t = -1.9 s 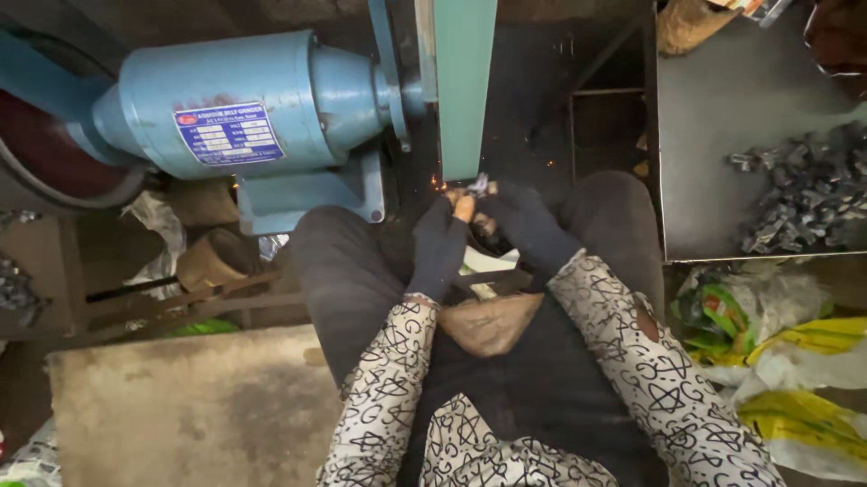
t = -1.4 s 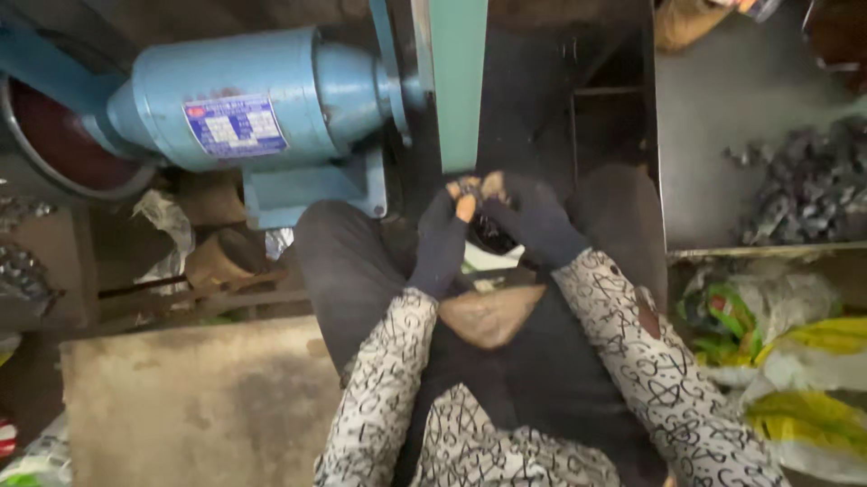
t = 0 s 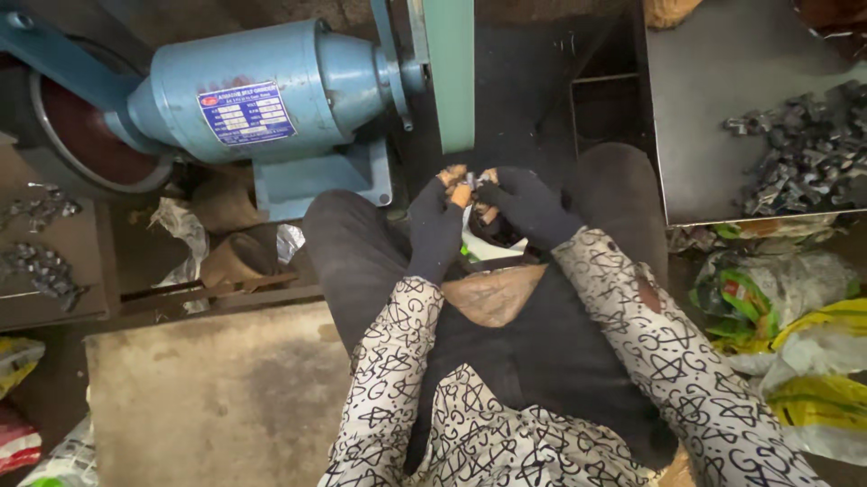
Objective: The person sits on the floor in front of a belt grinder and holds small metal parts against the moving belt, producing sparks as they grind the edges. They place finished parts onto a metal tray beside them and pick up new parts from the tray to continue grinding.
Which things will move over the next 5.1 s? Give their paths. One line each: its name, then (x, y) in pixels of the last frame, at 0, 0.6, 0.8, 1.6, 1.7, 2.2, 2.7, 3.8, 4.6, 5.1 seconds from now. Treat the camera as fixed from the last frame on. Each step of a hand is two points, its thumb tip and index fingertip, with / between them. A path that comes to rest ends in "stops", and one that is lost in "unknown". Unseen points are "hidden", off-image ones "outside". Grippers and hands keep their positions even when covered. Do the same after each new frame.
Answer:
small metal part: (470, 183) (482, 159) (486, 175) hidden hidden hidden hidden hidden hidden hidden
small metal part: hidden hidden hidden (470, 193) (476, 192) (464, 165) (466, 168) (469, 160) (471, 167) (479, 156)
left hand: (463, 186)/(460, 170) (461, 177)/(458, 163) (469, 189)/(470, 189) (451, 175)/(462, 168) (454, 183)/(464, 173) (463, 180)/(465, 172) (463, 182)/(466, 171) (460, 170)/(466, 179) (461, 178)/(456, 169) (464, 175)/(461, 175)
right hand: (482, 191)/(475, 192) (491, 161)/(484, 156) (523, 173)/(521, 163) (483, 198)/(492, 196) (477, 224)/(472, 210) (472, 176)/(471, 178) (478, 184)/(471, 178) (480, 166)/(481, 166) (479, 172)/(473, 177) (484, 156)/(475, 156)

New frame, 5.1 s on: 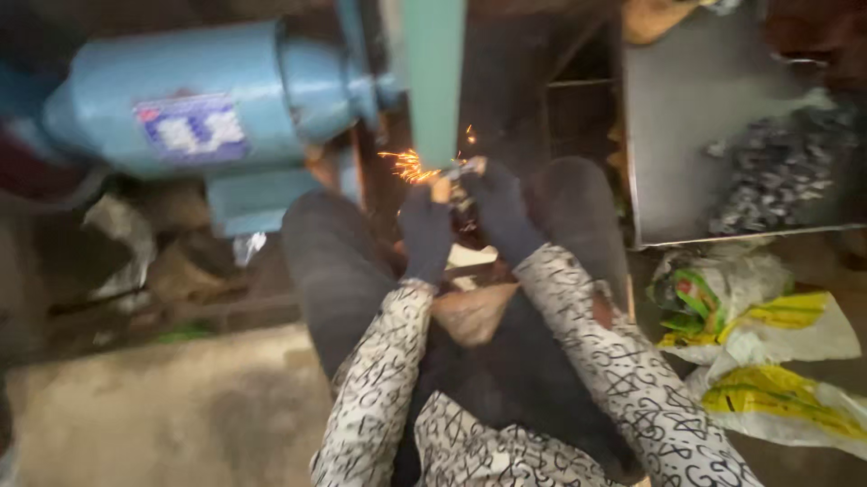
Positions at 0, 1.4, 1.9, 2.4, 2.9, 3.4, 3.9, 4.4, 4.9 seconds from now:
small metal part: (457, 172) (678, 155) stops
small metal part: hidden (438, 208) (441, 181) (442, 184) (458, 176) (444, 173) (471, 178) (447, 181) (463, 172)
left hand: (440, 188)/(436, 187) (429, 194)/(437, 183) (434, 194)/(437, 184) (437, 198)/(440, 187) (450, 194)/(452, 190) (430, 184)/(441, 186) (450, 194)/(455, 181) (435, 192)/(429, 188) (442, 183)/(439, 182)
right hand: (461, 170)/(452, 170) (464, 210)/(463, 206) (447, 191)/(442, 201) (451, 200)/(448, 201) (465, 193)/(453, 185) (451, 181)/(455, 176) (482, 188)/(479, 173) (456, 189)/(446, 193) (463, 181)/(460, 179)

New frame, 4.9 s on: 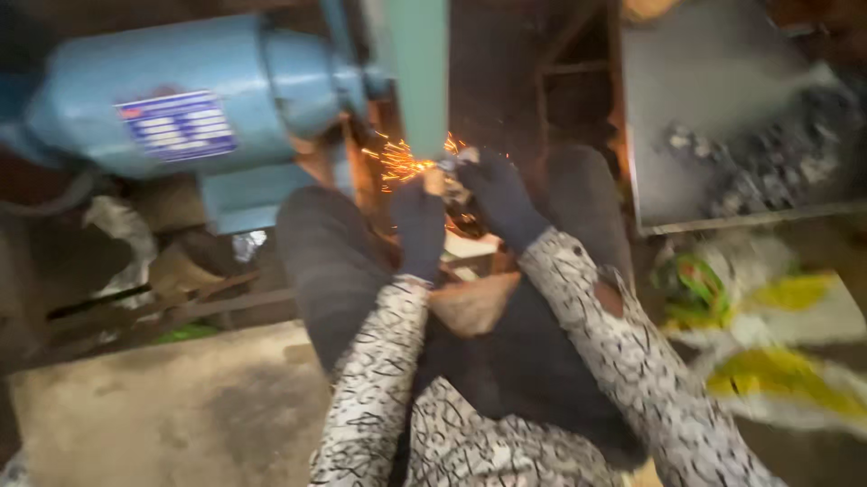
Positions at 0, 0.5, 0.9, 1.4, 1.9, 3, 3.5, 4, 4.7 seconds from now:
small metal part: hidden hidden (431, 207) (432, 169) (435, 177) (439, 164) (461, 177) (444, 165) hidden
left hand: (435, 173)/(433, 172) (484, 227)/(476, 212) (422, 183)/(432, 172) (426, 182)/(434, 177) (430, 190)/(436, 188) (424, 175)/(429, 172) (445, 181)/(449, 181) (427, 174)/(427, 175) (471, 233)/(462, 220)
right hand: (457, 170)/(453, 168) (649, 117)/(654, 113) (462, 194)/(461, 195) (442, 187)/(432, 181) (442, 193)/(439, 195) (448, 169)/(450, 164) (475, 185)/(464, 167) (448, 176)/(439, 174) (655, 123)/(665, 118)

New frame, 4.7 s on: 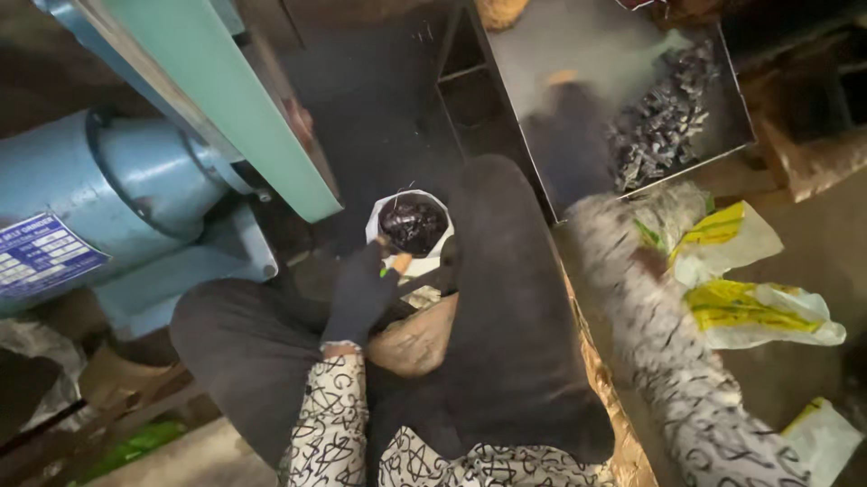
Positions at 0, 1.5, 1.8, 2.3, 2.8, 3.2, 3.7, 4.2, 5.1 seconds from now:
small metal part: hidden (342, 216) (349, 203) (351, 221) (352, 202) (366, 223) (345, 203) (359, 209) hidden
left hand: (398, 263)/(386, 251) (337, 231)/(341, 220) (346, 223)/(354, 221) (344, 230)/(349, 215) (339, 216)/(348, 213) (351, 224)/(355, 215) (329, 221)/(326, 219) (345, 227)/(342, 219) (389, 288)/(364, 273)
right hand: (536, 118)/(543, 111) (349, 230)/(351, 233) (357, 216)/(347, 217) (365, 222)/(363, 224) (360, 210)/(364, 215) (375, 228)/(363, 213) (347, 214)/(344, 212) (369, 214)/(362, 203) (660, 56)/(685, 38)

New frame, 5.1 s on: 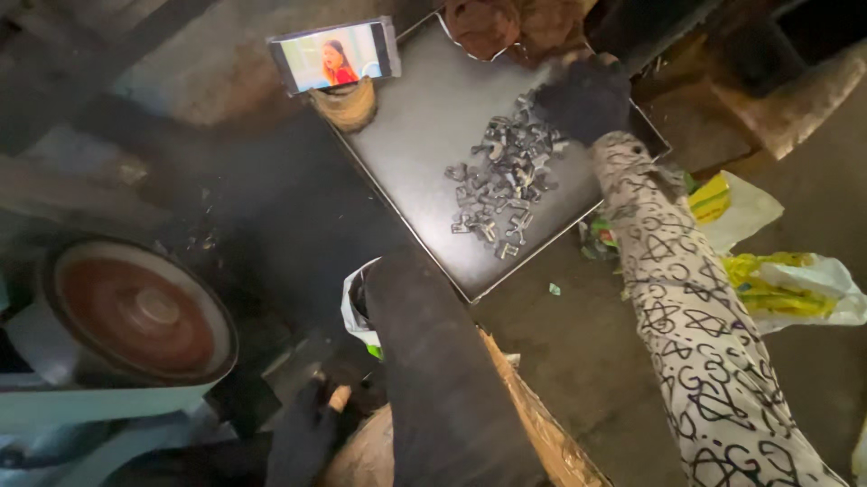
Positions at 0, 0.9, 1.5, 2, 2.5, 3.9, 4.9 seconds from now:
small metal part: hidden hidden (260, 381) (236, 360) (250, 356) (268, 327) (267, 335)
left hand: (342, 392)/(320, 377) (358, 366)/(342, 342) (238, 381)/(245, 347) (243, 372)/(244, 354) (254, 370)/(262, 355) (266, 343)/(282, 334) (259, 359)/(261, 349)
right hand: (540, 86)/(559, 61) (460, 95)/(486, 90) (273, 401)/(287, 395) (252, 370)/(255, 361) (264, 366)/(275, 367) (278, 334)/(282, 335) (276, 341)/(282, 338)

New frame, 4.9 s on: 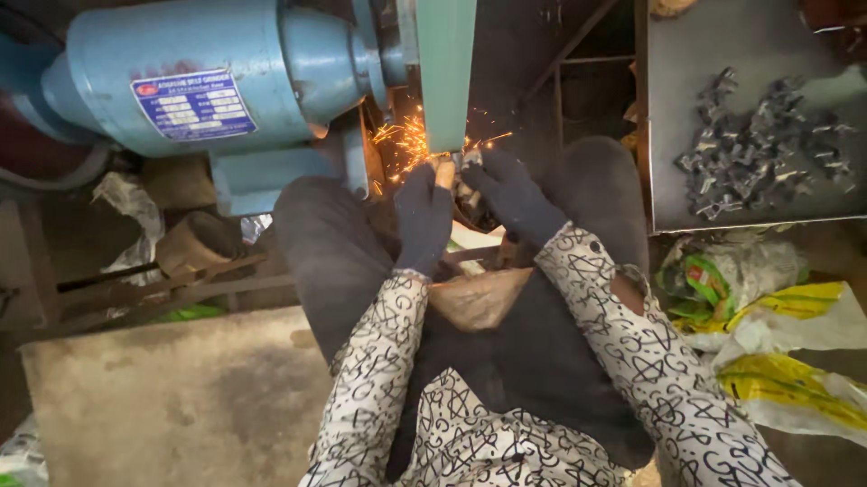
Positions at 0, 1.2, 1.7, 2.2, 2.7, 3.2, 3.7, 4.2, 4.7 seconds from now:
small metal part: (465, 160) (659, 136) stops
small metal part: hidden (457, 186) (446, 156) (452, 164) (464, 157) (453, 151) (475, 157) (456, 154) (467, 151)
left hand: (442, 176)/(442, 170) (442, 167)/(458, 160) (440, 170)/(443, 164) (445, 180)/(448, 173) (458, 176)/(462, 176) (436, 161)/(441, 161) (455, 175)/(458, 162) (435, 165)/(434, 162) (449, 165)/(446, 156)
right hand: (468, 170)/(466, 171) (499, 164)/(504, 153) (455, 178)/(451, 175) (460, 184)/(458, 184) (468, 176)/(456, 162) (458, 159)/(467, 154) (489, 168)/(483, 148) (459, 165)/(454, 163) (477, 160)/(474, 155)

